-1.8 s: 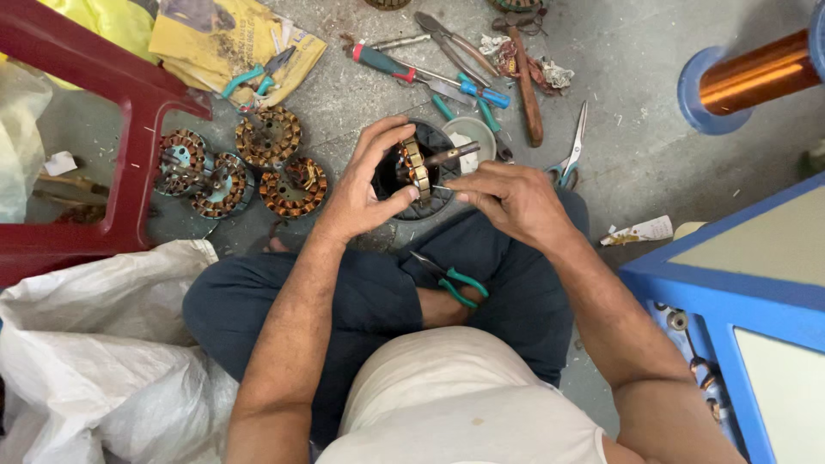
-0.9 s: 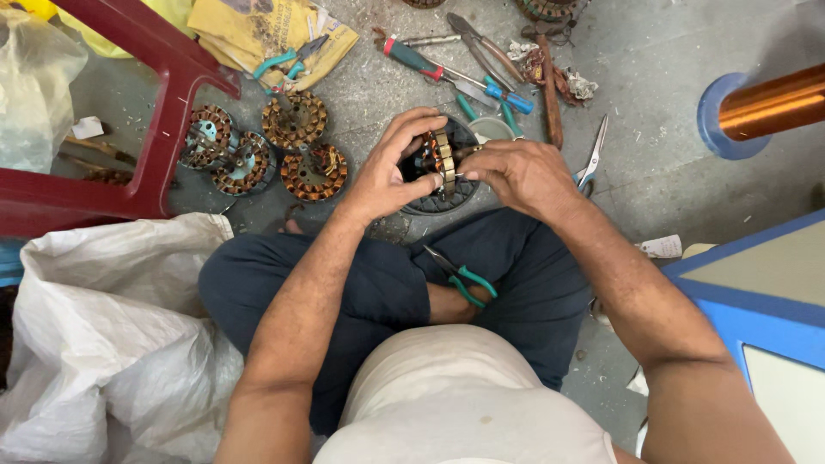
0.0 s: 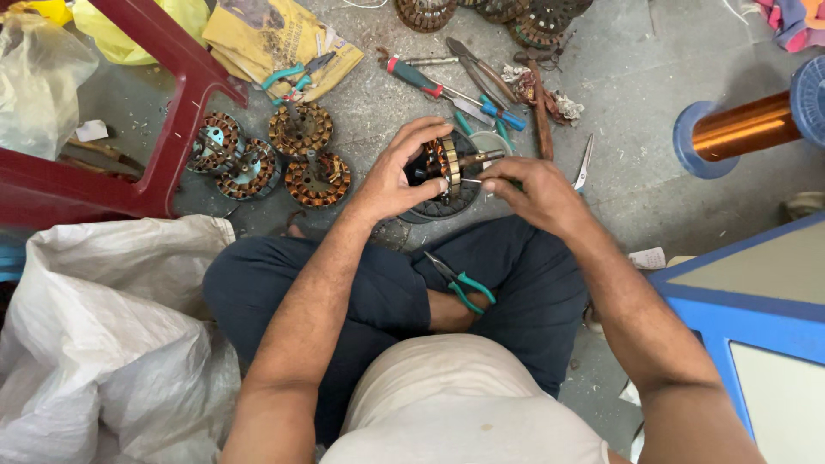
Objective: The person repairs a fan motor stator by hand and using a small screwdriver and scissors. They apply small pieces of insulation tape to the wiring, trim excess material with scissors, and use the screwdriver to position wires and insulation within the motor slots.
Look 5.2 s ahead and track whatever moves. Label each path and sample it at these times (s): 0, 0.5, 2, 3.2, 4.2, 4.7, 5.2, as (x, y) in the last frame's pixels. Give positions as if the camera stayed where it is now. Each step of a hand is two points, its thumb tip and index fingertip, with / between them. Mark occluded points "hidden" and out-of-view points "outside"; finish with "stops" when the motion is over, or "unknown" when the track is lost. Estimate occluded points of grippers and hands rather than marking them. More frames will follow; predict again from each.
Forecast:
fan motor stator with copper windings and steel shaft: (449, 166) (449, 165) (445, 161) (434, 164) stops
small green-handled screwdriver: (476, 182) (539, 228) (466, 186) (489, 198) (487, 212) (489, 173) (494, 171)
left hand: (441, 187)/(451, 128) (441, 183)/(450, 127) (449, 186)/(455, 129) (424, 175)/(433, 132) (420, 173)/(432, 132) (419, 176)/(431, 135) (419, 178)/(430, 128)
right hand: (489, 185)/(485, 173) (548, 213)/(531, 183) (455, 184)/(456, 170) (462, 187)/(486, 179) (462, 186)/(472, 187) (464, 171)/(473, 170) (464, 170)/(474, 166)

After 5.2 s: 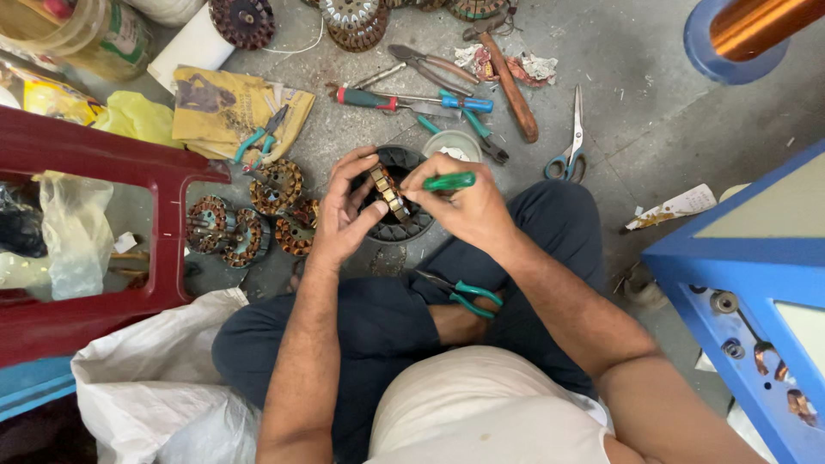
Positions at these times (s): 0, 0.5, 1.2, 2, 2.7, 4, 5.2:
fan motor stator with copper windings and steel shaft: (389, 192) (372, 194) (372, 205) (384, 196) (384, 198) (385, 195) (378, 188)
small green-handled screwdriver: (441, 183) (351, 178) (324, 177) (410, 181) (428, 158) (494, 103) (499, 151)
left hand: (385, 208)/(375, 160) (413, 221)/(371, 159) (416, 225)/(371, 171) (414, 238)/(387, 199) (411, 238)/(383, 200) (408, 236)/(374, 200) (386, 220)/(347, 170)
right hand: (411, 193)/(419, 186) (380, 183)/(373, 150) (371, 182)/(365, 154) (401, 195)/(405, 179) (403, 182)/(411, 158) (488, 142)/(490, 120) (455, 165)/(451, 159)

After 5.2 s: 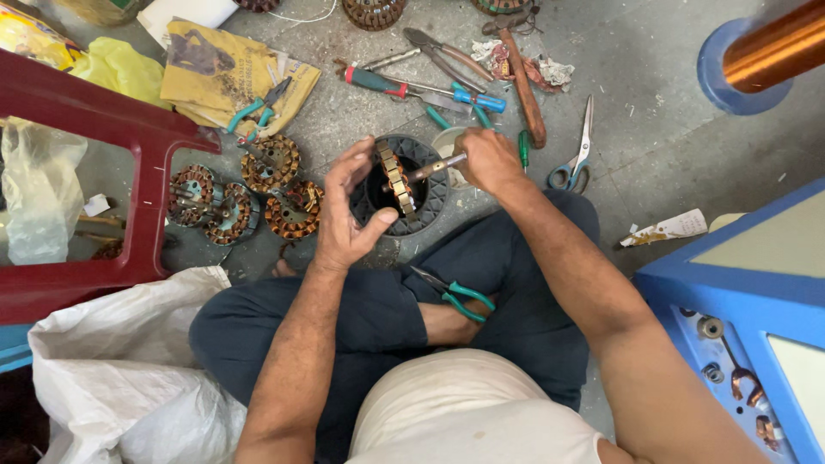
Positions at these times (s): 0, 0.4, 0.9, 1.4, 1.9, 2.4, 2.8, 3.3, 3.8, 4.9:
scissors with light blue handles: (581, 152) (581, 152) (581, 152) (581, 152) (581, 152) (573, 145) (578, 127) (476, 260) stops
small white piece of insulation: hidden hidden hidden hidden (445, 229) (410, 236) (419, 218) (448, 204) (451, 204) (455, 205)
left hand: (398, 213)/(362, 157) (375, 199)/(348, 163) (366, 212)/(354, 199) (412, 235)/(405, 219) (438, 231)/(439, 224) (408, 243)/(405, 229) (417, 225)/(412, 209) (445, 209)/(441, 194) (448, 208)/(445, 195) (450, 209)/(448, 198)
right hand: (464, 161)/(461, 155) (459, 175)/(471, 161) (455, 165)/(471, 159) (465, 165)/(463, 156) (493, 197)/(495, 179) (568, 176)/(593, 155) (572, 150)/(589, 130) (478, 319)/(474, 246) (474, 317)/(478, 248) (484, 321)/(482, 250)

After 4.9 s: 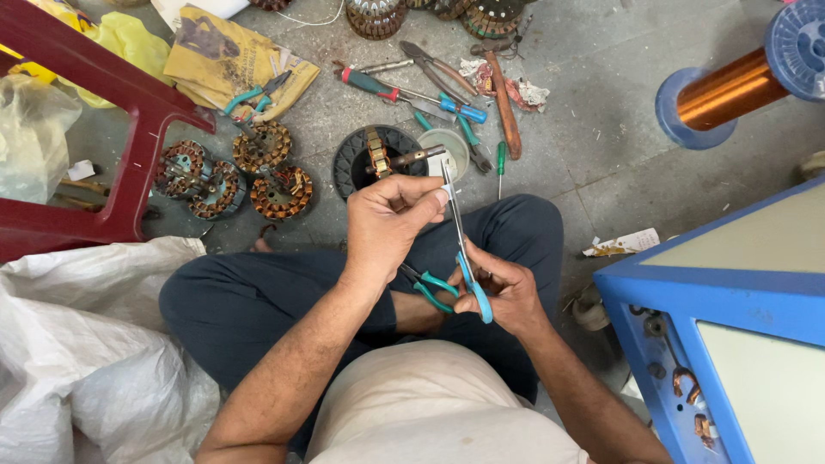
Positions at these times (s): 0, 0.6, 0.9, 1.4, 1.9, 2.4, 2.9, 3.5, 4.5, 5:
scissors with light blue handles: (462, 249) (506, 194) (544, 149) (545, 160) stops
small white piece of insulation: (445, 192) (435, 198) (403, 217) (419, 225) (426, 239) (421, 242) (418, 244) (419, 240) (414, 234) (402, 179)
left hand: (440, 195)/(439, 184) (431, 202)/(429, 190) (403, 222)/(403, 205) (413, 230)/(413, 218) (418, 243)/(420, 233) (414, 249)/(414, 236) (409, 251)/(412, 239) (413, 248)/(414, 239) (405, 242)/(407, 230) (367, 176)/(375, 143)
right hand: (459, 311)/(463, 243) (488, 237)/(508, 183) (521, 164)/(551, 137) (471, 201)/(468, 186) (433, 242)/(433, 233) (429, 249)/(427, 233) (425, 250)/(425, 238) (423, 246)/(424, 229) (422, 242)/(422, 231) (409, 188)/(403, 171)

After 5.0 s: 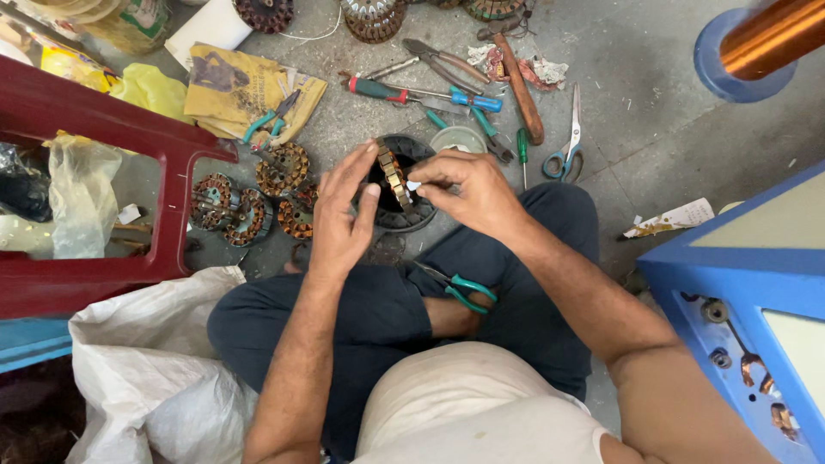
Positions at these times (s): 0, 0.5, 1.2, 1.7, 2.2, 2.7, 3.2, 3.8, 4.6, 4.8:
fan motor stator with copper windings and steel shaft: (394, 178) (399, 183) (399, 180) (400, 178) (400, 177) (401, 178) (398, 171) (398, 171) (398, 171) (405, 165)
small green-handled screwdriver: (522, 153) (522, 153) (522, 153) (522, 153) (522, 153) (522, 153) (522, 153) (522, 153) (536, 141) (539, 139)
left hand: (378, 189)/(380, 155) (390, 183)/(390, 152) (392, 182)/(390, 149) (392, 184)/(392, 148) (396, 185)/(394, 148) (392, 186)/(387, 147) (401, 189)/(396, 175) (404, 185)/(400, 175) (382, 167)/(381, 152) (406, 194)/(384, 127)
right hand: (423, 193)/(414, 178) (415, 181)/(405, 168) (415, 176)/(407, 168) (415, 175)/(406, 164) (416, 176)/(407, 166) (415, 180)/(408, 168) (425, 178)/(419, 169) (422, 178)/(422, 174) (436, 166)/(434, 150) (478, 148)/(477, 137)

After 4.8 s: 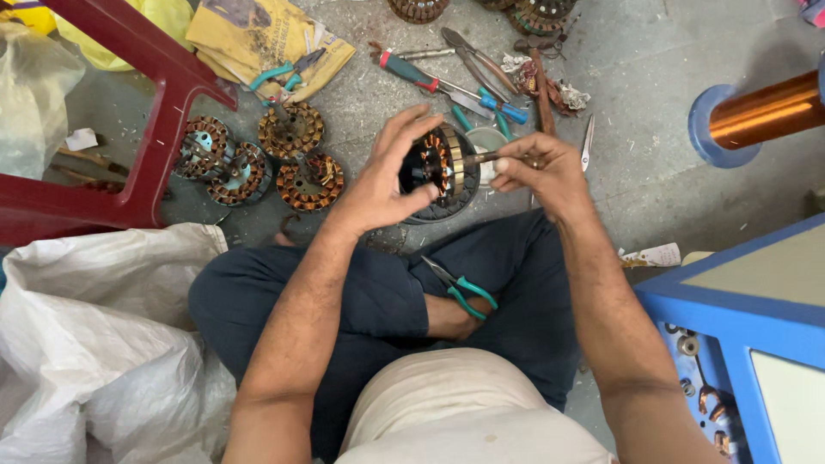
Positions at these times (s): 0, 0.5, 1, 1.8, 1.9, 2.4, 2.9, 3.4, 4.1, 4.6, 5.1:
fan motor stator with copper windings and steel shaft: (445, 164) (445, 164) (434, 169) (430, 171) (430, 171) (426, 165) (429, 175) (437, 174) stops
small green-handled screwdriver: (539, 165) (539, 162) (572, 137) (483, 212) (477, 213) (426, 177) (515, 192) (472, 222) (478, 191) (486, 210) (485, 216)
left hand: (434, 193)/(432, 121) (456, 216)/(447, 117) (444, 217)/(437, 137) (431, 195)/(436, 141) (434, 193)/(437, 139) (430, 195)/(443, 143) (424, 191)/(432, 149) (421, 193)/(424, 151) stops
right hand: (503, 163)/(503, 152) (529, 175)/(557, 153) (552, 140)/(559, 131) (450, 202)/(472, 192) (448, 202)/(465, 196) (431, 186)/(430, 168) (489, 190)/(507, 179) (451, 204)/(473, 200) (454, 191)/(468, 181) (455, 200)/(477, 194) (456, 203)/(472, 199)

